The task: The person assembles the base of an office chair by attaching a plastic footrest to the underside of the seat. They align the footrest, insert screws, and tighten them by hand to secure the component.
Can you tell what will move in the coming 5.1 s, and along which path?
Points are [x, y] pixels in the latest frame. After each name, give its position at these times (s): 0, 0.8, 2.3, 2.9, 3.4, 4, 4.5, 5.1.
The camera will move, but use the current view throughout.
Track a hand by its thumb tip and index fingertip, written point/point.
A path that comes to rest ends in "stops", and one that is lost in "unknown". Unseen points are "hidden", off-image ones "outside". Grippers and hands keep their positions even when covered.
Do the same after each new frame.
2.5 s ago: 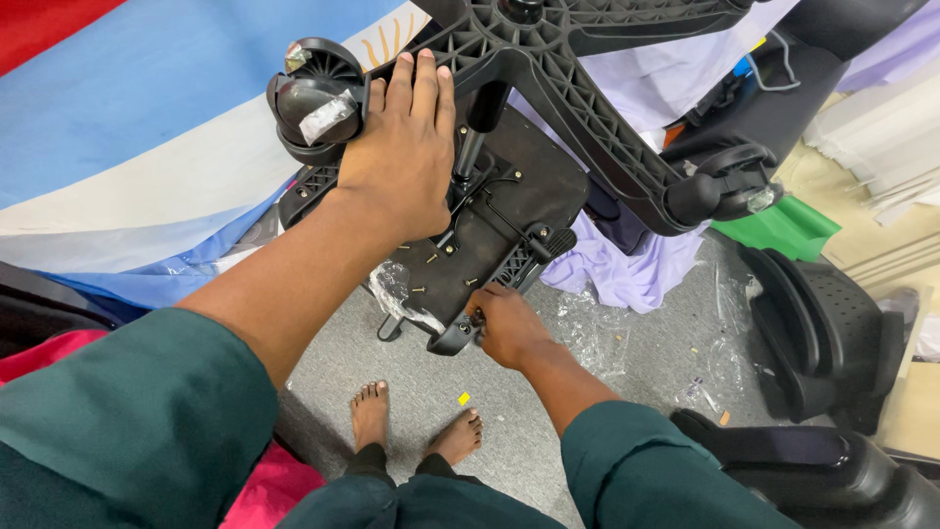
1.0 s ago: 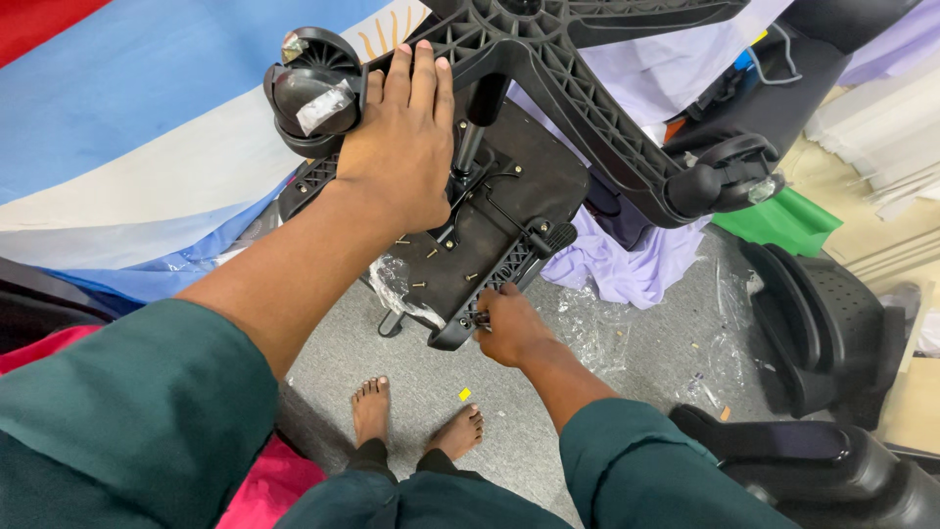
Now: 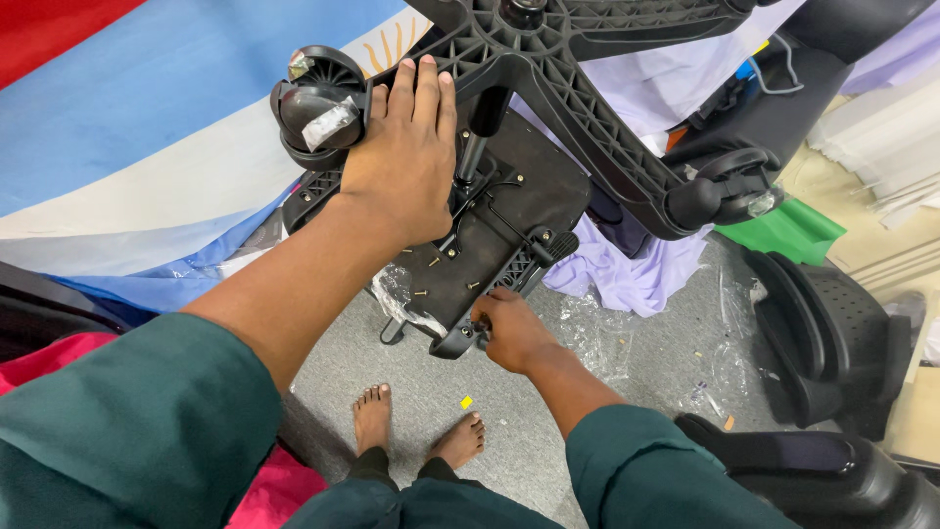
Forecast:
right hand: [492, 338]/[478, 322] [480, 328]/[486, 309] [480, 327]/[476, 314] [479, 326]/[490, 305] [489, 341]/[474, 320] stops

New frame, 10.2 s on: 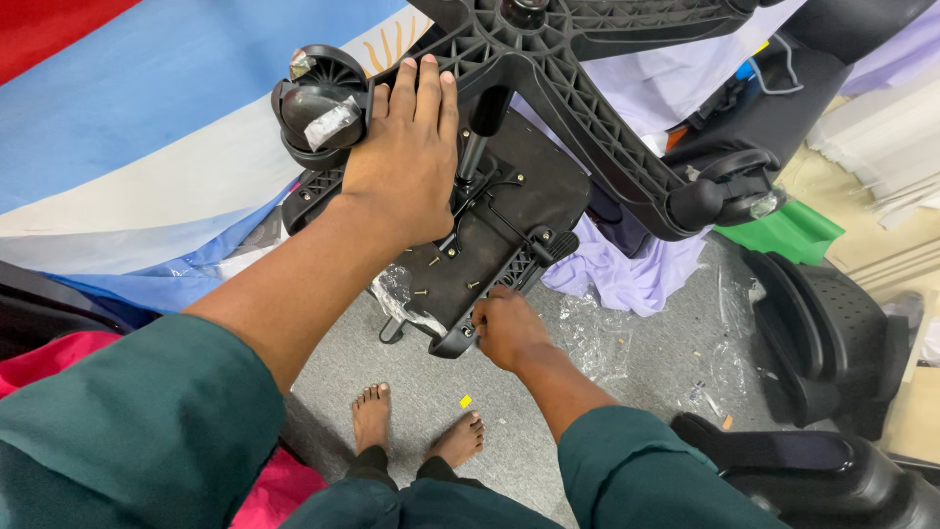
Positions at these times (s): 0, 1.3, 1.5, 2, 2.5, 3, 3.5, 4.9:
right hand: [483, 331]/[479, 325] [486, 324]/[491, 312] [492, 341]/[481, 316] [487, 330]/[484, 322] [488, 341]/[484, 316] [489, 326]/[495, 306] [491, 339]/[482, 321] [500, 340]/[488, 319]

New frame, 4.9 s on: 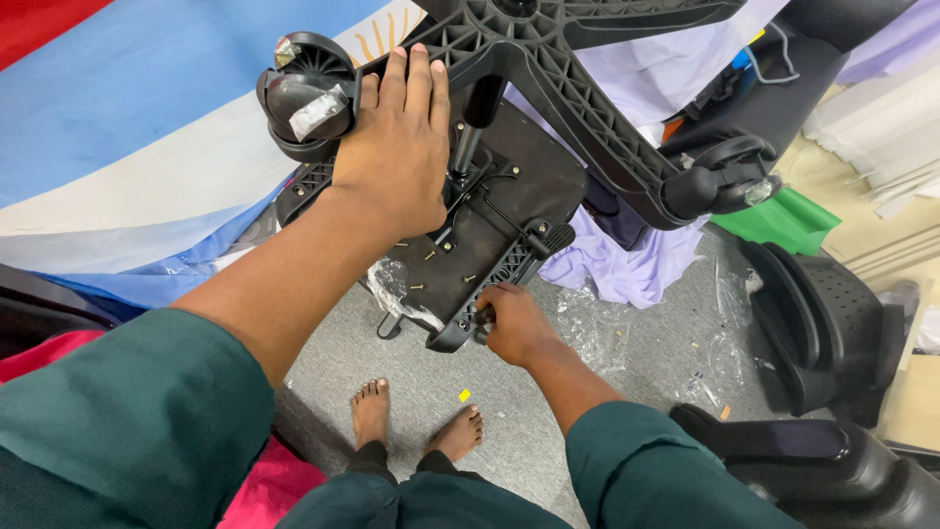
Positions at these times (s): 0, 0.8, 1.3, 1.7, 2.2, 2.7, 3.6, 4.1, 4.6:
left hand: [427, 179]/[428, 60] [428, 185]/[432, 63] [428, 177]/[435, 59] [431, 184]/[437, 58] [435, 189]/[439, 57] [436, 196]/[436, 58] [431, 184]/[435, 57] stops
right hand: [492, 329]/[481, 308] [478, 318]/[490, 300] [486, 331]/[475, 312] [481, 323]/[473, 308] [472, 316]/[486, 299] [486, 324]/[475, 309] [475, 315]/[484, 301] [485, 327]/[473, 313] [477, 323]/[483, 308]

